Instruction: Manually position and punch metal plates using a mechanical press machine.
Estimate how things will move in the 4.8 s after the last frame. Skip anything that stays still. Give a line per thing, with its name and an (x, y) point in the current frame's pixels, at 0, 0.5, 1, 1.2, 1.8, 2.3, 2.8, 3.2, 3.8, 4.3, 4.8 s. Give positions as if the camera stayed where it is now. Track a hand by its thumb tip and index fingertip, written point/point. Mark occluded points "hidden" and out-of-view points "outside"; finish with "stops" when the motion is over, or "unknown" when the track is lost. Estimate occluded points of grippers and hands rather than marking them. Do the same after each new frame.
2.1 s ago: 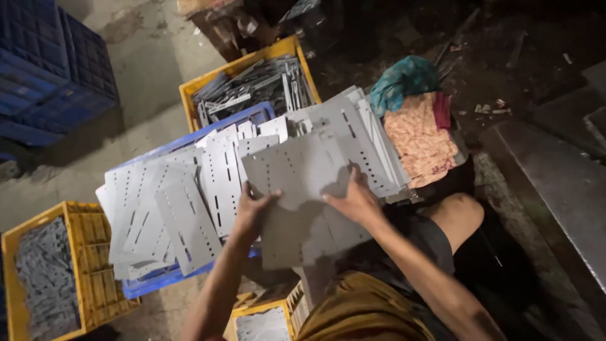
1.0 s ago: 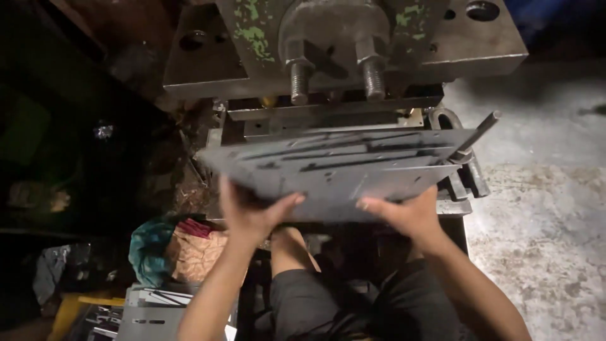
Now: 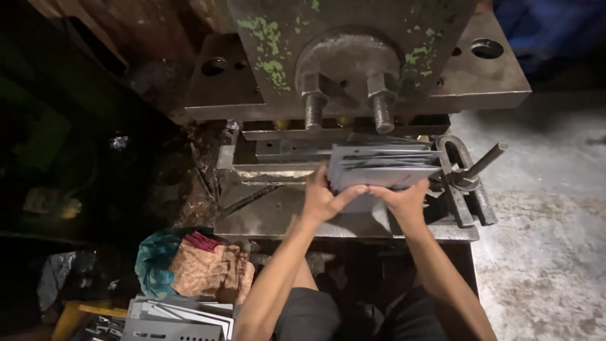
thick stack of perforated grey metal plates: (381, 172) (389, 168) (382, 169) (379, 163) (372, 161) (376, 160) (388, 157) (384, 163) (377, 165) (306, 212) (292, 194)
left hand: (361, 193)/(341, 161) (370, 206)/(337, 140) (377, 182)/(350, 148) (373, 188)/(345, 150) (376, 181)/(342, 128) (373, 188)/(350, 155) (380, 191)/(351, 139) (386, 201)/(347, 145) (373, 198)/(349, 175) (298, 223)/(288, 217) (273, 220)/(283, 253)
right hand: (369, 187)/(386, 166) (389, 196)/(409, 152) (384, 186)/(389, 171) (386, 180)/(403, 161) (378, 183)/(404, 138) (380, 176)/(396, 148) (401, 180)/(428, 134) (396, 176)/(422, 144) (382, 186)/(388, 176) (273, 210)/(274, 164) (319, 232)/(301, 179)

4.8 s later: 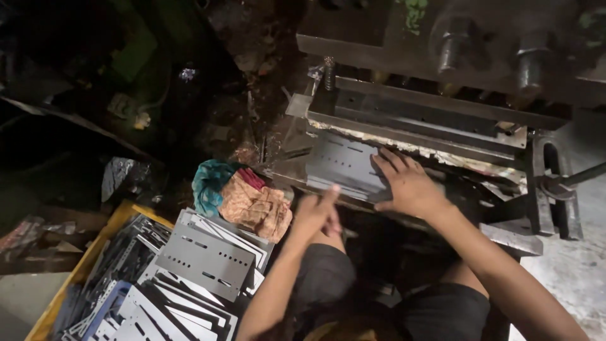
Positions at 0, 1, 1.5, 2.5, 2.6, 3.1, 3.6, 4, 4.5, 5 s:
thick stack of perforated grey metal plates: (352, 169) (366, 166) (342, 198) stops
left hand: (335, 186)/(335, 220) (314, 155)/(311, 144) (171, 289)/(146, 277) outside outside outside outside outside (159, 331)/outside outside
right hand: (376, 212)/(373, 155) (385, 209)/(400, 168) (336, 250)/(339, 237) (324, 285)/(323, 282) (328, 285)/(327, 281) (324, 282)/(322, 281) (324, 286)/(321, 285) (325, 286)/(322, 285) (260, 316)/(252, 310) outside/(245, 328)

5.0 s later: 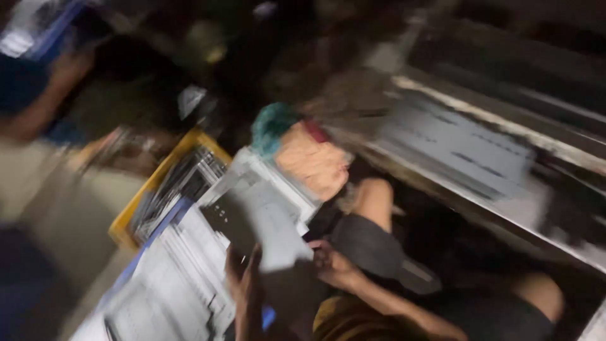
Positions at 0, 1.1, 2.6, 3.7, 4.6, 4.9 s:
thick stack of perforated grey metal plates: (459, 153) (459, 153) (459, 153) (459, 153) (519, 121) (545, 112)
thin stack of perforated grey metal plates: (260, 237) outside (568, 107) (487, 115) (526, 105) (552, 101)
left hand: (258, 247)/(247, 235) outside (442, 172)/(454, 162) (249, 212)/(210, 217) (486, 141)/(497, 71) (462, 70)/(455, 57)
right hand: (314, 264)/(313, 244) outside (538, 164)/(573, 91) (428, 223)/(431, 190) (517, 154)/(596, 95) (589, 158)/outside

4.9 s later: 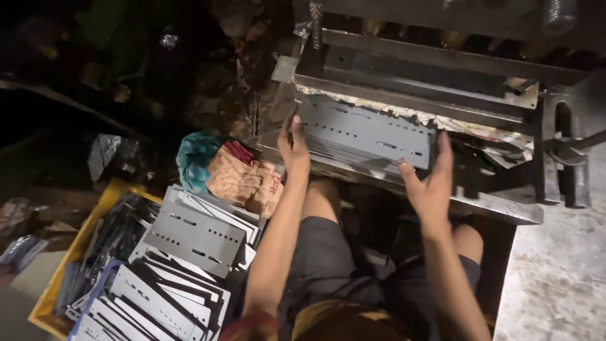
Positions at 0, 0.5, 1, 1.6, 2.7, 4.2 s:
thick stack of perforated grey metal plates: (365, 137) (357, 137) (372, 142) (422, 141) stops
thin stack of perforated grey metal plates: (365, 129) (352, 128) (359, 134) hidden hidden hidden
perforated grey metal plate: hidden hidden hidden (366, 99) (420, 84) (420, 84)
left hand: (301, 120)/(296, 110) (276, 117)/(270, 101) (346, 153)/(339, 133) (336, 124)/(338, 113) (418, 85)/(423, 107) (305, 179)/(300, 165)
right hand: (398, 164)/(441, 133) (395, 162)/(433, 131) (385, 165)/(423, 131) (395, 167)/(436, 132) (401, 173)/(442, 134) (432, 147)/(446, 132)

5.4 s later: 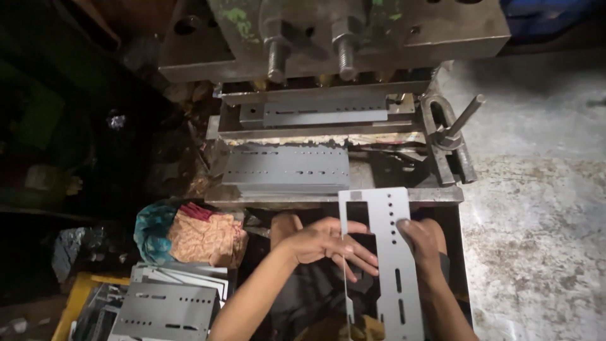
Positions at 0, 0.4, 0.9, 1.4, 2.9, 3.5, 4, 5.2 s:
thick stack of perforated grey metal plates: (287, 169) (287, 169) (287, 169) (287, 169) (287, 169) (301, 171) stops
perforated grey metal plate: (382, 265) (300, 222) (278, 167) (319, 124) (330, 122) (431, 240) hidden (526, 256)
perforated grey metal plate: (325, 112) (325, 112) (339, 139) (380, 253) (293, 186) (327, 113) stops
left hand: (349, 242)/(373, 231) (279, 240)/(282, 213) (269, 202)/(266, 175) (305, 126)/(317, 130) (267, 209)/(266, 187) (318, 156)/(308, 139) (317, 209)/(320, 158) (274, 185)/(280, 163)
right hand: (405, 224)/(392, 233) (384, 195)/(377, 198) (373, 147)/(361, 159) (419, 264)/(405, 273) (373, 127)/(361, 135) (497, 273)/(474, 280) (578, 301)/(558, 304) (348, 233)/(349, 220)

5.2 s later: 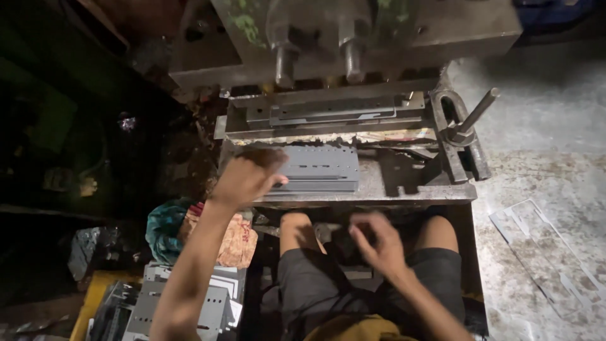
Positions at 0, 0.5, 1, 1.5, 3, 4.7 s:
perforated grey metal plate: (333, 113) (333, 113) (333, 113) (333, 113) (557, 254) (556, 251)
perforated grey metal plate: hidden hidden hidden (300, 168) (328, 107) (329, 114)
perforated grey metal plate: hidden hidden hidden hidden (299, 172) (279, 192)
left hand: (278, 183)/(284, 161) (281, 201)/(287, 155) (280, 202)/(292, 154) (281, 183)/(289, 161) (337, 128)/(346, 142) (259, 204)/(259, 199)
right hand: (353, 232)/(355, 218) (332, 203)/(330, 159) (336, 209)/(331, 157) (375, 217)/(387, 191) outside/(598, 302) (371, 115)/(358, 130)

